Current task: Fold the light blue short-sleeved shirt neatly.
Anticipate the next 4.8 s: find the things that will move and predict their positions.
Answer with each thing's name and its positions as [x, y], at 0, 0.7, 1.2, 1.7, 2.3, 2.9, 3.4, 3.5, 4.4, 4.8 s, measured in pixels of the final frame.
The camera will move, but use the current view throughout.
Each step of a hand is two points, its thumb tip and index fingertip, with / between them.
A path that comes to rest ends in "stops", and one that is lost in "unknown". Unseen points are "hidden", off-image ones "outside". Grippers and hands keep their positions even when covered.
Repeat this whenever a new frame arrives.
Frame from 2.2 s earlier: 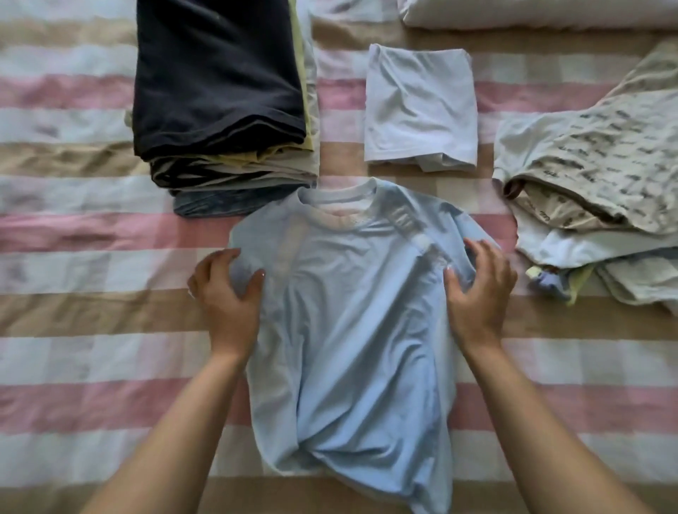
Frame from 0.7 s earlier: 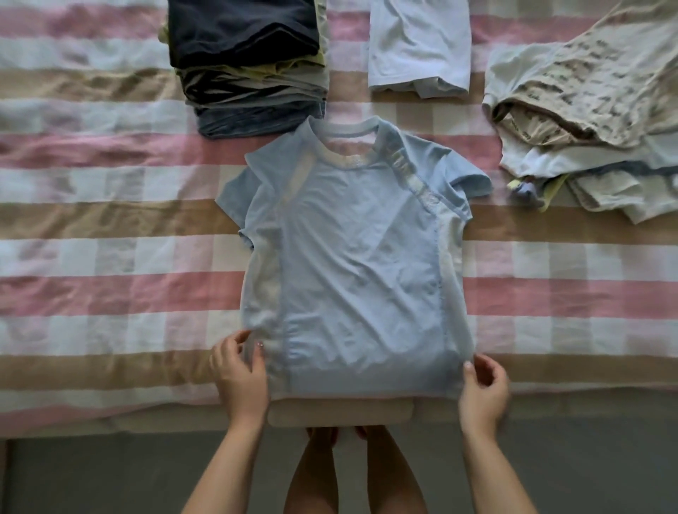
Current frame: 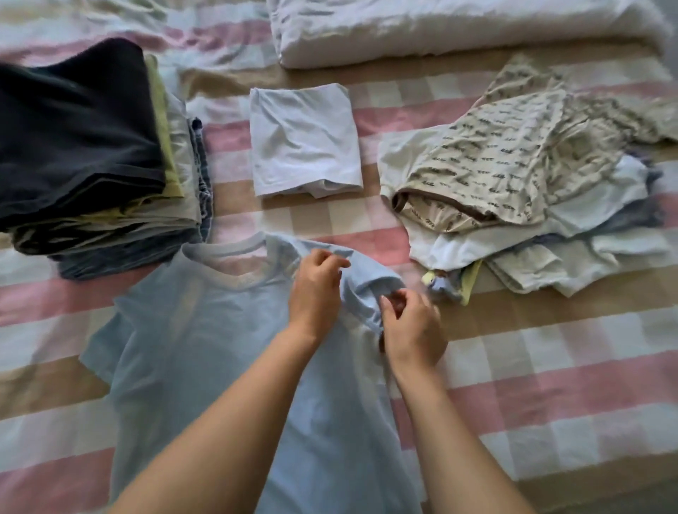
light blue short-sleeved shirt: [254, 376] [287, 378] [291, 381] [275, 391] [270, 397] [253, 401] [239, 400] [238, 399] [219, 406] [202, 409]
left hand: [332, 271]/[343, 262] [371, 236]/[369, 236] [397, 247]/[400, 243] [305, 278]/[326, 272] [337, 261]/[333, 249] [282, 303]/[283, 272] [111, 335]/[97, 326] [115, 336]/[108, 337] [93, 381]/[44, 352] [68, 389]/[31, 351]
right hand: [385, 295]/[399, 292] [383, 297]/[388, 295] [419, 302]/[426, 298] [378, 326]/[373, 319] [360, 360]/[358, 330] [321, 356]/[314, 340] [164, 313]/[155, 299] [146, 296]/[142, 274] [87, 320]/[73, 303] [83, 317]/[83, 308]

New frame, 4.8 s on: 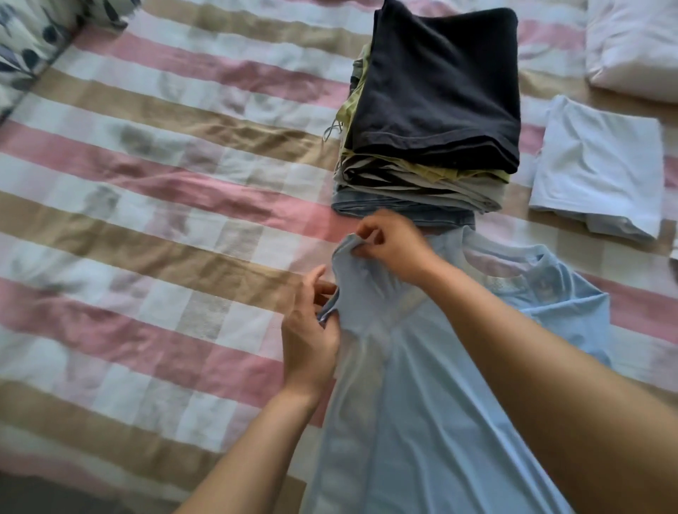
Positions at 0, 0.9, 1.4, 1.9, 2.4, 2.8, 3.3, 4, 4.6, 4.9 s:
light blue short-sleeved shirt: [445, 392] [463, 400] [470, 397] [483, 391] [485, 471] [469, 475] [462, 490] [467, 496] [496, 407] [480, 398]
left hand: [331, 310]/[326, 265] [433, 372]/[427, 329] [406, 261]/[395, 229] [409, 235]/[410, 232] [345, 447]/[348, 442] [327, 447]/[329, 430] [330, 503]/[329, 506] [367, 366]/[354, 366] [413, 304]/[394, 276] [511, 428]/[504, 389]
right hand: [351, 251]/[352, 243] [480, 369]/[473, 334] [568, 303]/[575, 288] [589, 281]/[600, 285] outside outside outside [603, 444]/[606, 462] [622, 376]/[653, 378] [613, 476]/[636, 467]

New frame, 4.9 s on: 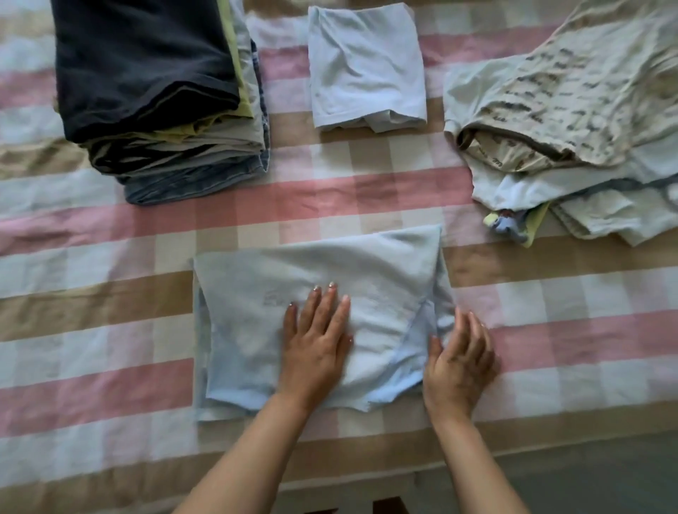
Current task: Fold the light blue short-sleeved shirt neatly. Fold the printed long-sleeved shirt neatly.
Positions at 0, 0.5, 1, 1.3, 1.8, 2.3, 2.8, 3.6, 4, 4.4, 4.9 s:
light blue short-sleeved shirt: [323, 318] [326, 320] [330, 317] [297, 318] [252, 330] [255, 332] [276, 305] [367, 49] [367, 43] [369, 61] [368, 60]
left hand: [347, 331]/[343, 301] [455, 268]/[421, 251] [425, 248]/[423, 252] [310, 243]/[312, 246] [200, 277]/[206, 280] [204, 294]/[212, 304] [235, 284]/[238, 270] [324, 36]/[329, 23] [332, 78]/[317, 70] [328, 110]/[317, 110] [468, 147]/[471, 137]
right hand: [434, 331]/[457, 316] [421, 372]/[442, 374] [431, 352]/[440, 371] [318, 381]/[317, 373] [216, 412]/[203, 387] [308, 295]/[321, 286] [336, 290]/[328, 281] [418, 33]/[406, 29] [410, 68]/[422, 63] [414, 96]/[428, 95] [511, 141]/[517, 126]

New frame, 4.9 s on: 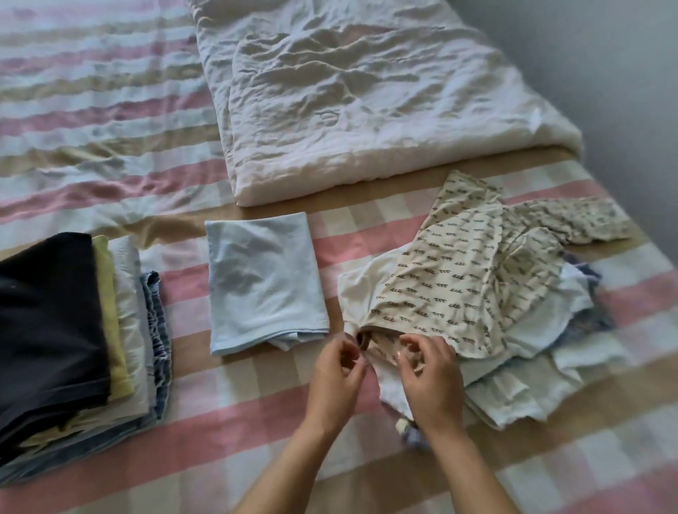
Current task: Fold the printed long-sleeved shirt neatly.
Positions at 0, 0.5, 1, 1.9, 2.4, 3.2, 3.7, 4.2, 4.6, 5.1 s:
beige printed long-sleeved shirt: [450, 270] [450, 274] [372, 427] outside hidden hidden outside outside outside outside
left hand: [362, 362]/[362, 356] [368, 334]/[366, 326] [266, 513]/outside outside unknown
right hand: [399, 353]/[400, 338] [447, 345]/[453, 336] outside outside unknown

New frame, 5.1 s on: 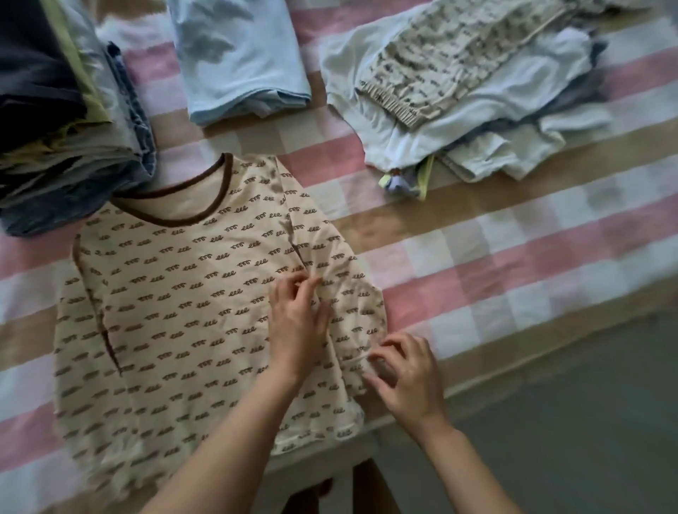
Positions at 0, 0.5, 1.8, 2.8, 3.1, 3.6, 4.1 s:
beige printed long-sleeved shirt: [207, 318] [213, 316] [219, 285] [223, 322] [221, 323] [226, 333] [131, 368]
left hand: [328, 301]/[319, 279] [311, 284]/[323, 258] [346, 183]/[337, 166] [262, 418]/[258, 388] [206, 430]/[199, 404] [153, 486]/[130, 453] outside
right hand: [363, 377]/[372, 353] [427, 311]/[426, 312] [492, 219]/[514, 211] [356, 399]/[361, 410] [320, 402]/[324, 379] [153, 434]/[148, 418] [96, 403]/[75, 383]

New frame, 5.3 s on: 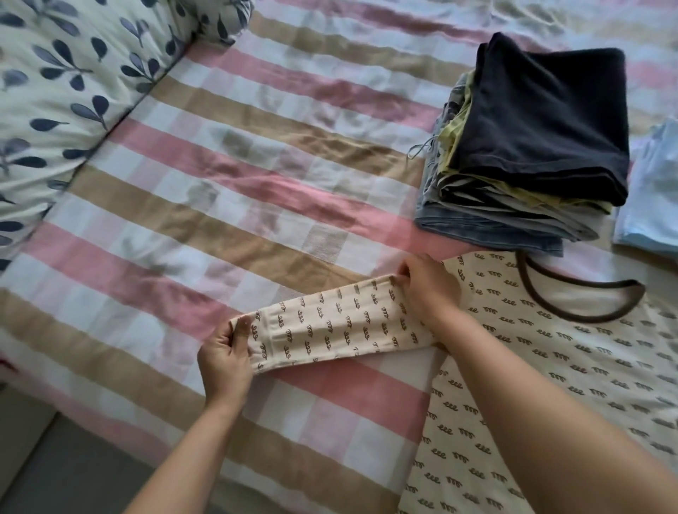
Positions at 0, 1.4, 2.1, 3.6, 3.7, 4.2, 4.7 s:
beige printed long-sleeved shirt: [540, 408] [571, 419] [599, 414] [601, 426] [565, 415] [524, 414] [516, 411]
left hand: [243, 316]/[252, 328] [501, 327]/[494, 287] outside outside [603, 297]/[616, 312] [520, 336]/[517, 302] [463, 266]/[447, 239]
right hand: [397, 267]/[401, 273] [665, 384]/[657, 403] outside outside outside [627, 384]/[656, 351] [651, 314]/[676, 293]

